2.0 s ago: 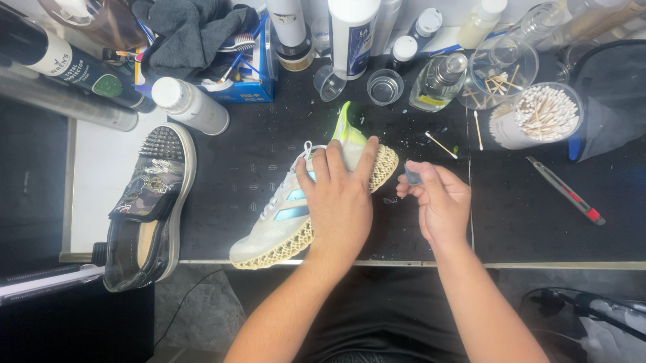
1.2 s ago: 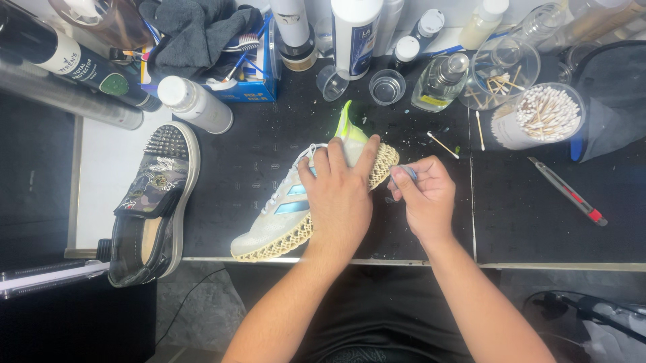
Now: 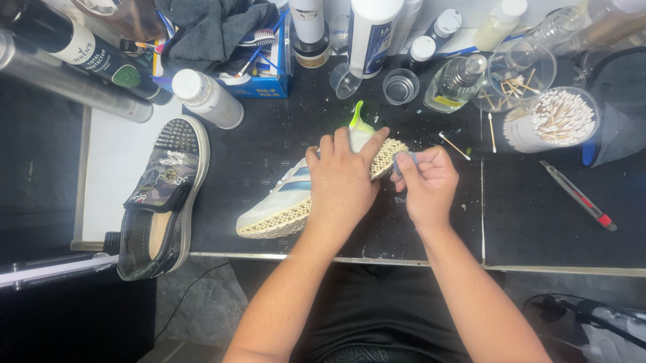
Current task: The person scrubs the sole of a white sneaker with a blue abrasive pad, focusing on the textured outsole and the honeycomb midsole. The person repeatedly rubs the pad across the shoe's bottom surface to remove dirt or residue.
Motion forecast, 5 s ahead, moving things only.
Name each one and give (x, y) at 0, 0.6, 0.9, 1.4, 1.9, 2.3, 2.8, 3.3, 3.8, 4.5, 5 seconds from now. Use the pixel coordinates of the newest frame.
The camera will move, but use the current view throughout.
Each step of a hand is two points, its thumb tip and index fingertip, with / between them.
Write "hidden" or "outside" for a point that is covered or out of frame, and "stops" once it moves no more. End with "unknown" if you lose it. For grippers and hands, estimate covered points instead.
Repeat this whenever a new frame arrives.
small worn gray-blue abrasive pad: (404, 162) (402, 159) (401, 161) (393, 168) (395, 165) (392, 169) (409, 148) stops
right hand: (400, 159)/(409, 164) (393, 161)/(401, 166) (393, 159)/(401, 164) (394, 164)/(402, 170) (393, 162)/(401, 167) (396, 156)/(403, 163) (406, 146)/(416, 155) (412, 138)/(422, 147) (407, 143)/(418, 151) (419, 143)/(415, 143) (416, 143)/(408, 140)

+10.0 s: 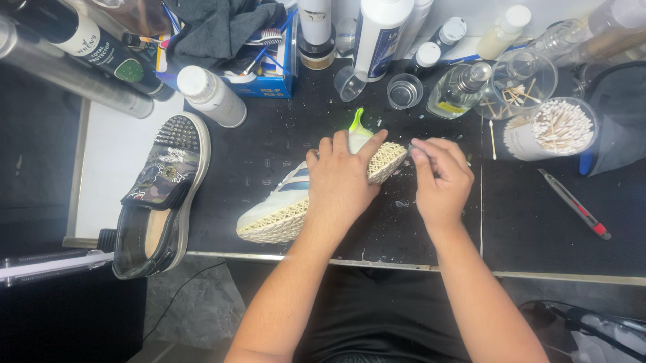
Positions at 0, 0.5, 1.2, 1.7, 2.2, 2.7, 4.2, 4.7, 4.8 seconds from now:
white sneaker with lattice sole: (323, 190) (323, 189) (324, 188) (323, 191) (327, 191) (324, 191) (347, 279) (368, 287) (370, 289)
small worn gray-blue abrasive pad: (413, 150) (410, 150) (411, 150) (409, 153) (427, 163) (407, 169) (476, 193) (466, 184) (463, 185)
left hand: (371, 187)/(382, 130) (373, 185)/(383, 129) (371, 185)/(384, 129) (372, 188)/(376, 125) (295, 244)/(269, 189) (291, 252)/(265, 192) (360, 235)/(351, 184) (407, 247)/(399, 206) (399, 259)/(406, 215)
right hand: (415, 152)/(416, 143) (410, 159)/(410, 148) (408, 160)/(409, 147) (411, 159)/(411, 149) (428, 165)/(432, 162) (409, 165)/(411, 168) (476, 194)/(475, 194) (472, 191)/(468, 177) (469, 191)/(470, 176)

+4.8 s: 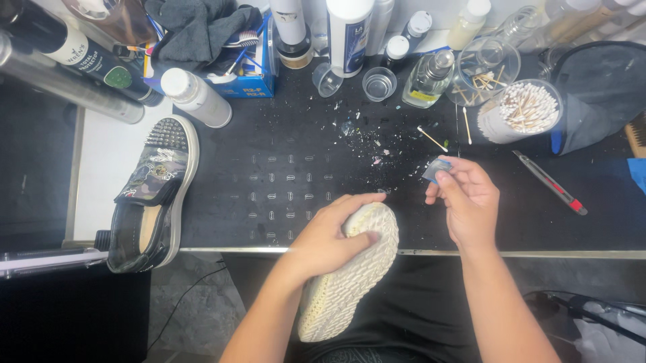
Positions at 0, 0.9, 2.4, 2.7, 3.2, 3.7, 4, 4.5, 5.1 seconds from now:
white sneaker with lattice sole: (348, 270) (372, 272) (360, 265) stops
large blue and gray abrasive sheet: (639, 174) (639, 174) (408, 186) (403, 197) (415, 190) (415, 188) (411, 194) (577, 138) (577, 138)
small fresh blue and gray abrasive piece: hidden hidden hidden hidden (392, 182) (393, 167) (352, 127) (375, 150) (391, 170)
left hand: (374, 239)/(380, 199) (355, 200)/(383, 184) (404, 177)/(410, 163) (403, 177)/(408, 169) (394, 181)/(407, 140) (398, 170)/(389, 140) (367, 133)/(352, 116) (381, 166)/(360, 150) (393, 176)/(389, 154)
right hand: (441, 175)/(442, 161) (624, 124)/outside (410, 176)/(413, 173) (409, 177)/(407, 181) (407, 187)/(404, 169) (395, 188)/(397, 153) (392, 199)/(390, 167) (607, 132)/outside (396, 183)/(396, 167)

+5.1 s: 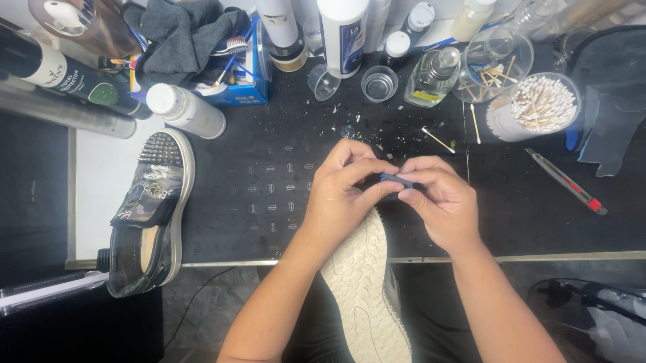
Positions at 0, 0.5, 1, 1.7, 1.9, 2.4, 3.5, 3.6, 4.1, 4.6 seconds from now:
white sneaker with lattice sole: (363, 287) (363, 287) (361, 281) (367, 288) (376, 288) (347, 268) (292, 185) stops
small fresh blue and gray abrasive piece: (396, 180) (398, 184) (383, 190) (399, 212) (398, 217) (406, 208) (387, 177) (381, 179) (379, 178) (377, 174)
left hand: (398, 188)/(393, 165) (387, 182)/(389, 168) (339, 180)/(328, 178) (392, 253)/(376, 188) (399, 248)/(388, 190) (387, 241)/(375, 178) (361, 208)/(340, 141) stops
right hand: (402, 193)/(401, 176) (406, 181)/(404, 161) (387, 187)/(384, 179) (402, 213)/(396, 203) (396, 215)/(394, 208) (405, 202)/(401, 199) (386, 176)/(390, 172) (382, 174)/(385, 171) (378, 179)/(383, 173) (374, 175)/(380, 170)

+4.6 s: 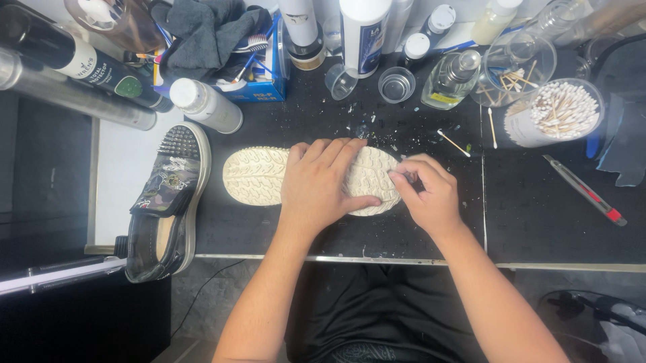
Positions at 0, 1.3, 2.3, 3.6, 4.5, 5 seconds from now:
small fresh blue and gray abrasive piece: (395, 174) (396, 177) (400, 167) (398, 164) (409, 166) (406, 176)
left hand: (378, 206)/(361, 140) (382, 206)/(364, 141) (382, 204)/(362, 140) (382, 203)/(362, 139) (391, 174)/(363, 144) (388, 159)/(360, 142)
right hand: (391, 175)/(398, 171) (393, 178)/(398, 172) (397, 172)/(402, 170) (396, 170)/(402, 171) (407, 171)/(408, 168) (403, 173)/(404, 173)

